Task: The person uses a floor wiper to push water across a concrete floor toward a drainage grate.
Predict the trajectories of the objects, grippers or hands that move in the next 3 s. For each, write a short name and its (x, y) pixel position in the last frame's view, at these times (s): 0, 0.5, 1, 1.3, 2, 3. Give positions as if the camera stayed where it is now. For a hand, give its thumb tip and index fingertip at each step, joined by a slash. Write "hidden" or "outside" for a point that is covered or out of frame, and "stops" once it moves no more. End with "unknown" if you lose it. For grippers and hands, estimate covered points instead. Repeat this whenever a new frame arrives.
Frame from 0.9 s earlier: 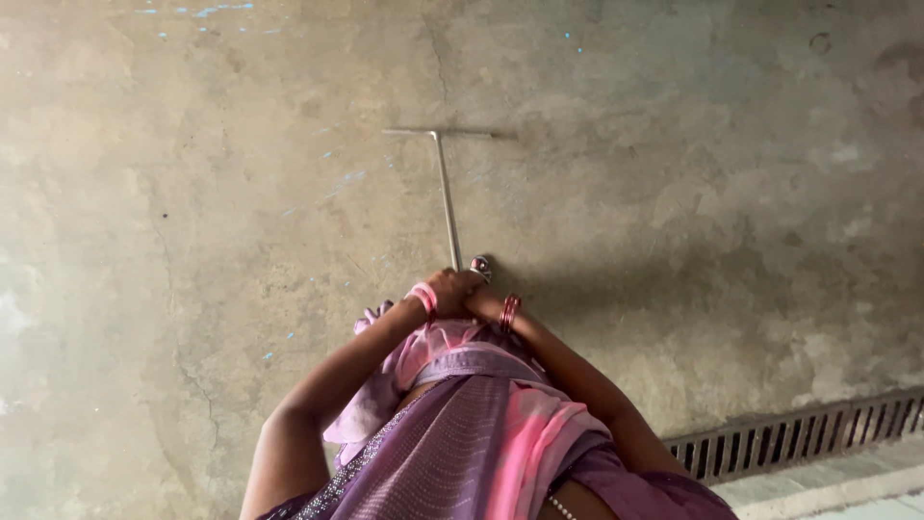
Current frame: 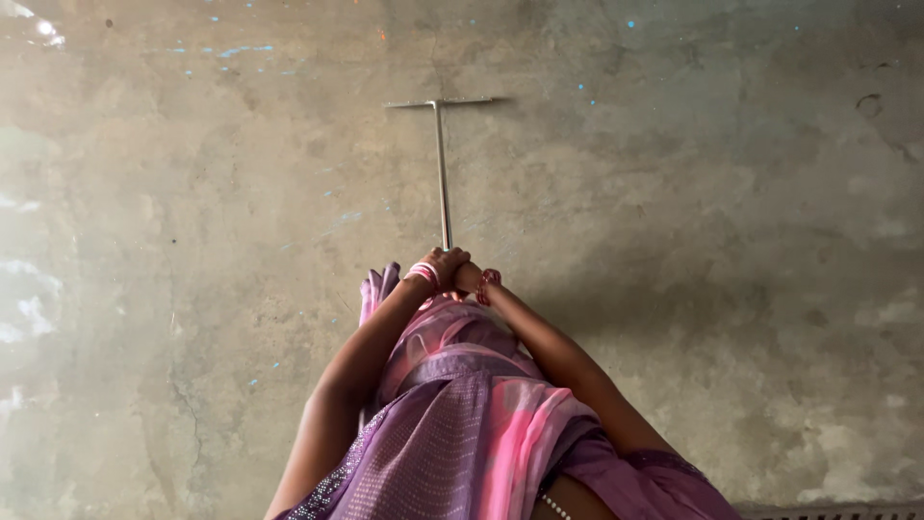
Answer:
long-handled floor wiper: (440, 162) (433, 114) (416, 76) (415, 38) outside outside
left hand: (460, 298)/(466, 265) (459, 250)/(467, 217) (441, 193)/(446, 167) (443, 158)/(448, 129) (455, 86)/(448, 56) (454, 51)/(429, 34)
right hand: (442, 292)/(445, 291) (452, 254)/(449, 249) (447, 218)/(445, 216) (447, 191)/(445, 192) (444, 113)/(445, 118) (429, 77)/(431, 85)

